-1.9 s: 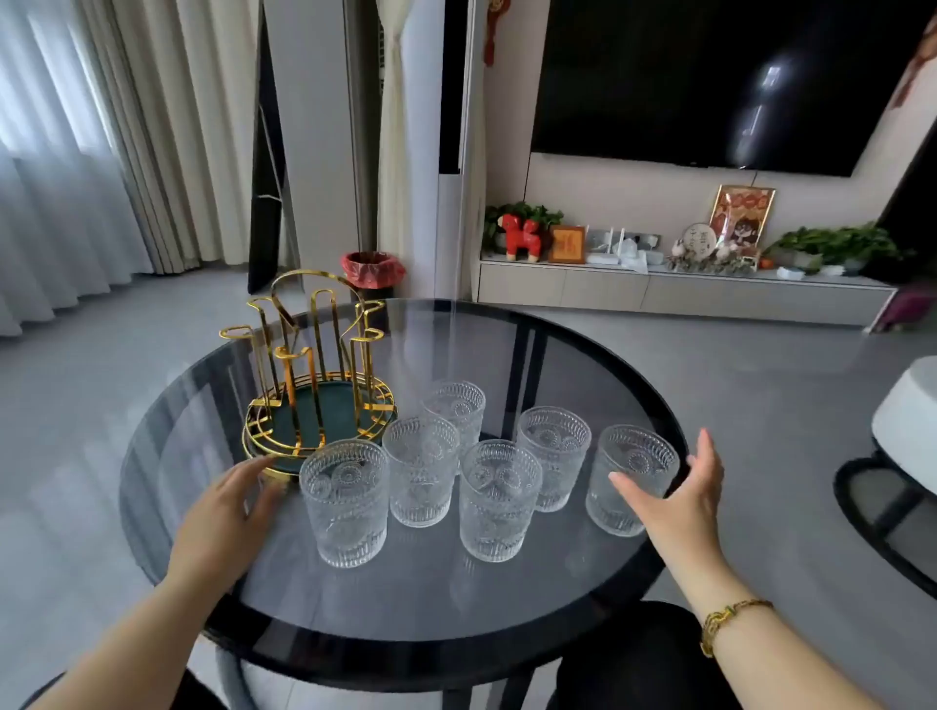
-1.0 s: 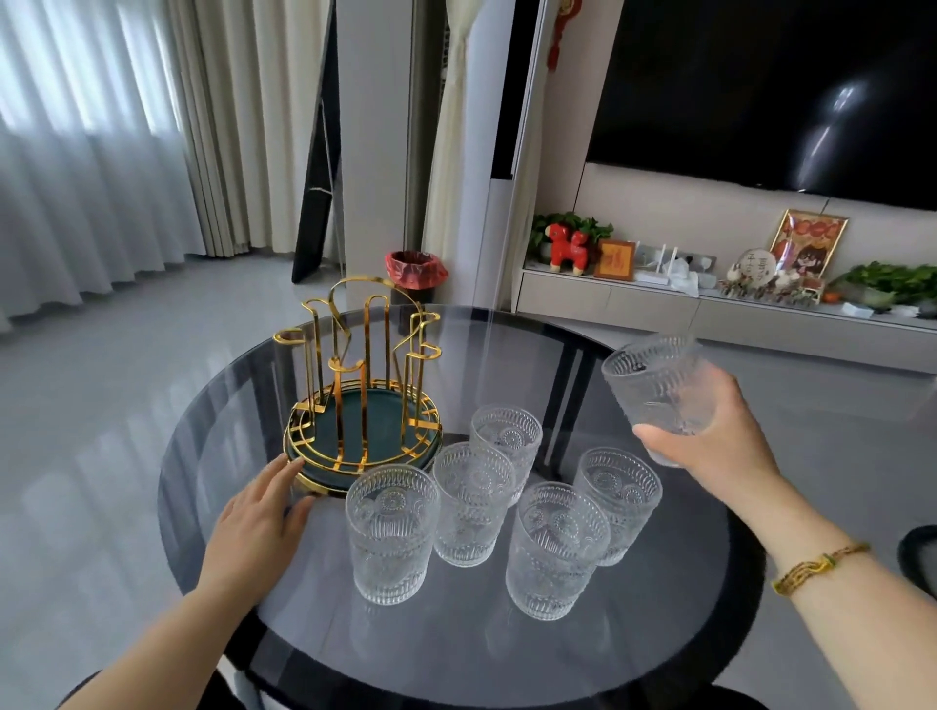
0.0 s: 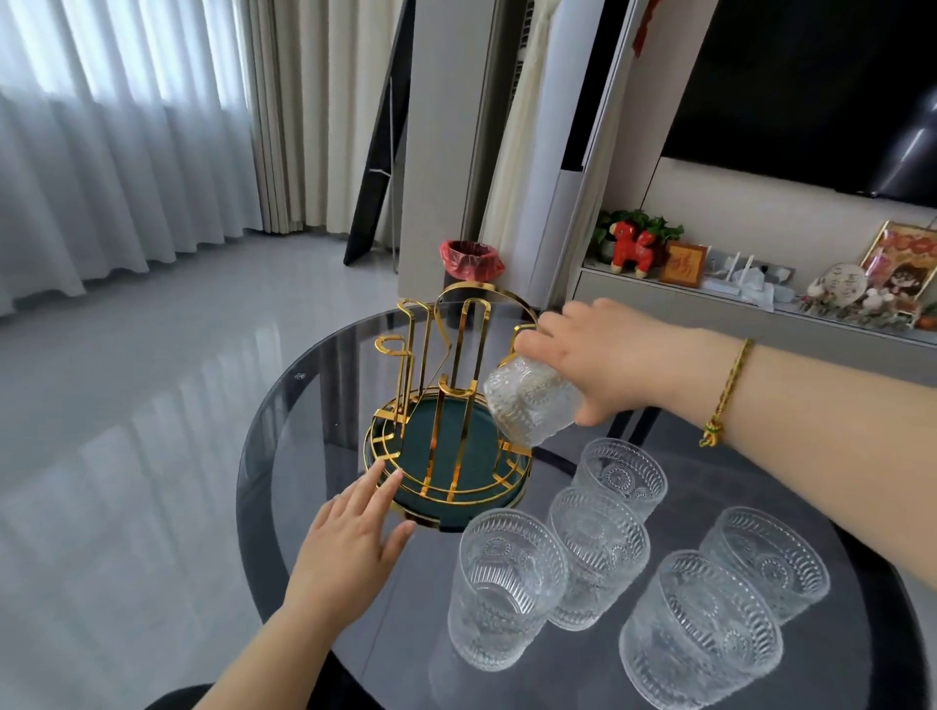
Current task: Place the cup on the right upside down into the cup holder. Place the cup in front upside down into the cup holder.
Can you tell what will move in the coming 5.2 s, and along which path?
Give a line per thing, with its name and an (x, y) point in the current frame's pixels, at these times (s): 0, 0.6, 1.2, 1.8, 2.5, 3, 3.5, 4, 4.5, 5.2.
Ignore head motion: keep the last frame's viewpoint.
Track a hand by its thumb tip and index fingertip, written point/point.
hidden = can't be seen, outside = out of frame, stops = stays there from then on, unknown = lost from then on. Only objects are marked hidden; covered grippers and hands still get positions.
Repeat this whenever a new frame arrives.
clear embossed glass cup: (534, 398) (537, 398) (531, 416) (539, 420) stops
clear embossed glass cup: (698, 632) (698, 632) (698, 632) (698, 632) (691, 627) (752, 616) (685, 366) (585, 293) (533, 327) (523, 343)
left hand: (409, 530)/(400, 453) (418, 523)/(403, 453) (422, 514)/(403, 455) (420, 527)/(406, 466) (418, 554)/(405, 507) (421, 521)/(406, 471) (413, 481)/(398, 441) (426, 483)/(399, 433) stops
right hand: (567, 415)/(513, 340) (512, 389)/(545, 320) (495, 404)/(537, 311) (631, 476)/(660, 398) (638, 677)/(704, 593) (695, 662)/(749, 598) (674, 380)/(717, 333) (567, 291)/(593, 243) (523, 341)/(527, 283) (512, 358)/(500, 314)

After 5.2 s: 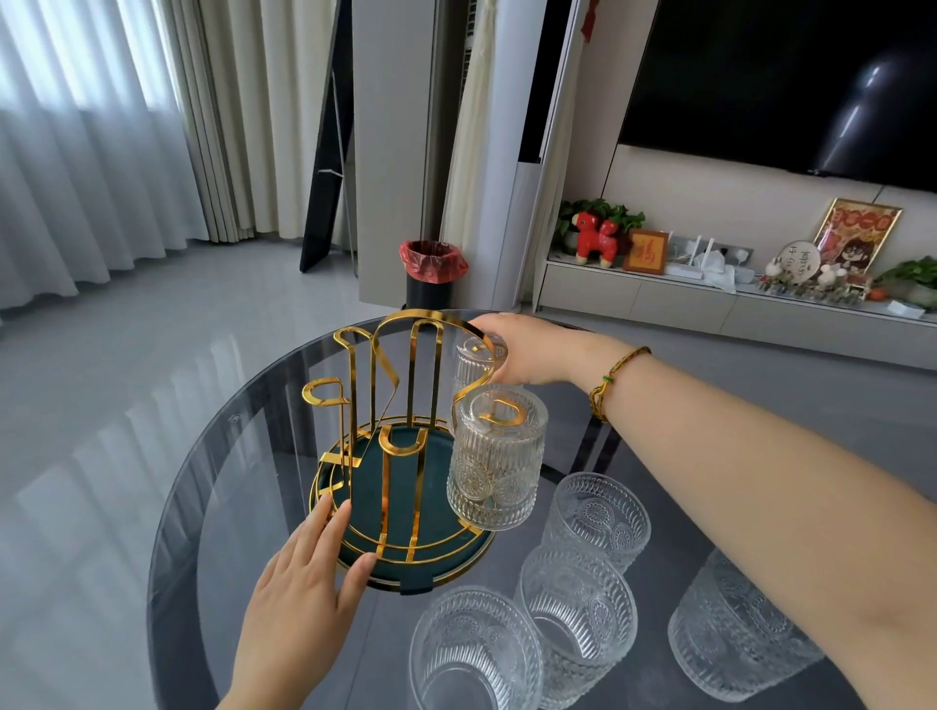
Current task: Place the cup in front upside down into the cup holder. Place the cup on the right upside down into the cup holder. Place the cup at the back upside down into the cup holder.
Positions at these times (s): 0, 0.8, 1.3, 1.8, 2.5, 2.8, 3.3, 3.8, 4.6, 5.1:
clear embossed glass cup: (739, 634) (739, 634) (745, 615) (756, 602) (600, 453) (460, 400) (387, 441) (400, 497) (412, 509) (412, 509)
left hand: (376, 540)/(342, 479) (377, 558)/(348, 500) (377, 598)/(358, 518) (378, 600)/(353, 518) (384, 600)/(355, 518) (382, 604)/(353, 522) (384, 602)/(354, 521) (382, 602)/(352, 521) (382, 606)/(354, 525) (378, 612)/(353, 532)
right hand: (469, 389)/(453, 337) (731, 560)/(776, 464) (677, 669)/(773, 600) (692, 642)/(762, 596) (650, 527)/(606, 356) (474, 432)/(415, 305) (396, 462)/(339, 354) (393, 519)/(361, 416) (545, 493)/(571, 403) (585, 600)/(627, 527)

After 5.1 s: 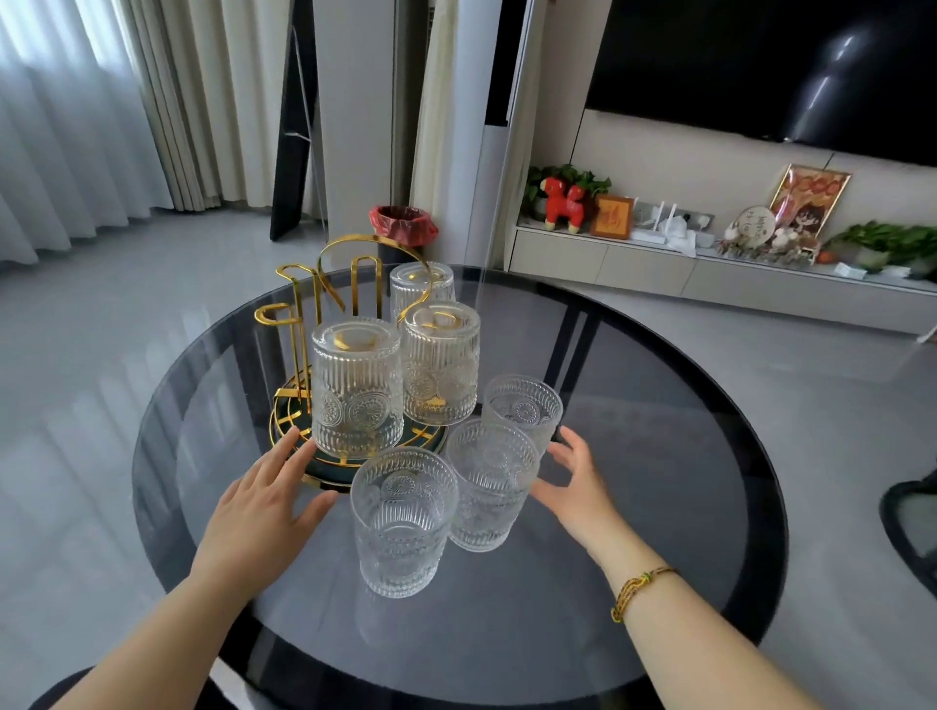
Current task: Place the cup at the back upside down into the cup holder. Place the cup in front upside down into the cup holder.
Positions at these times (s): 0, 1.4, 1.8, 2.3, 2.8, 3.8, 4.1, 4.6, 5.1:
clear embossed glass cup: (520, 416) (533, 251) (411, 187) (349, 205) (341, 264) (353, 293) stops
left hand: (335, 486)/(313, 427) (319, 486)/(314, 428) (292, 487)/(314, 416) (327, 460)/(305, 411) (326, 456)/(301, 406) (327, 462)/(302, 409) (328, 466)/(303, 412) (335, 483)/(308, 425) (331, 480)/(306, 425)
right hand: (511, 476)/(553, 425) (538, 305)/(550, 222) (456, 212)/(401, 140) (391, 224)/(349, 165) (367, 270)/(329, 233) (353, 265)/(332, 208) (414, 208)/(419, 182) (479, 521)/(538, 446) (444, 534)/(503, 449)

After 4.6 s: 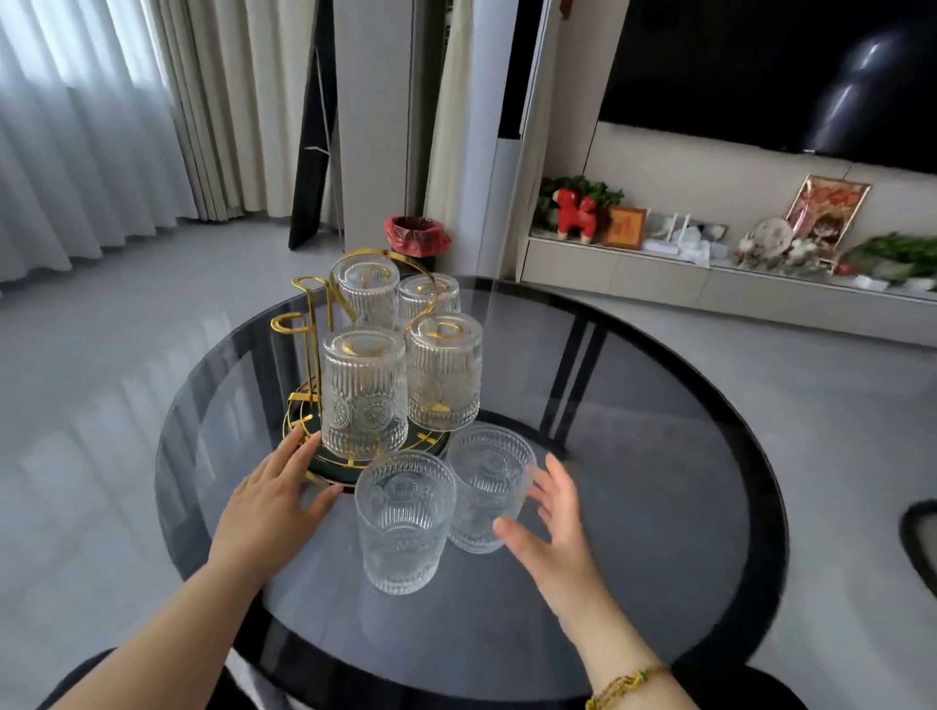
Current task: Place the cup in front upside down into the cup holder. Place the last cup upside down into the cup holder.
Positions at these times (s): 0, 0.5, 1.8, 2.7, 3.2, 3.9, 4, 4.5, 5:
clear embossed glass cup: (486, 487) (487, 480) (329, 188) (288, 281) (287, 313) (309, 331) stops
left hand: (339, 482)/(316, 426) (336, 479)/(314, 426) (308, 447)/(295, 405) (306, 444)/(292, 402) (307, 445)/(293, 402) (307, 444)/(296, 404) (306, 444)/(297, 405) (300, 457)/(305, 418) (297, 473)/(307, 429)
right hand: (472, 520)/(532, 450) (441, 533)/(500, 453) (368, 223)/(314, 134) (313, 289)/(267, 241) (302, 316)/(271, 272) (289, 314)/(263, 251) (282, 306)/(257, 241) (430, 432)/(437, 346) (368, 587)/(434, 474)

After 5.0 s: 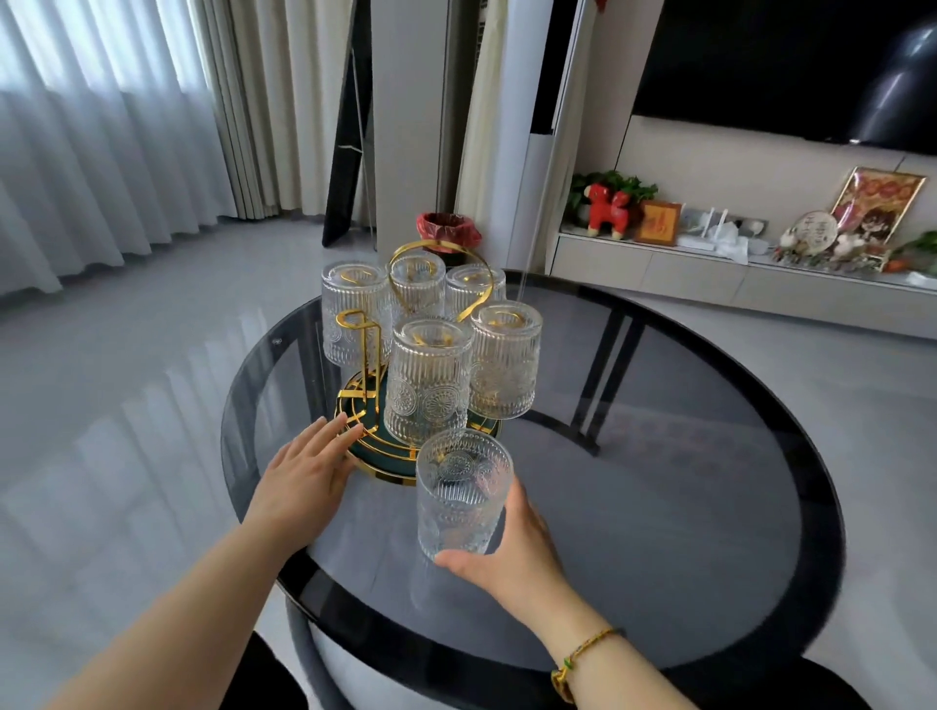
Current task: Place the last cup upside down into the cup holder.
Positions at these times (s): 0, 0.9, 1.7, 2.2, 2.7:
clear embossed glass cup: (463, 496) (566, 415) (428, 273) (393, 322) (391, 374)
left hand: (354, 450)/(361, 409) (398, 469)/(387, 416) (349, 449)/(360, 398) stops
right hand: (427, 558)/(486, 454) (551, 491)/(562, 400) (423, 295)/(430, 213) (370, 327)/(376, 258) (371, 384)/(378, 308)

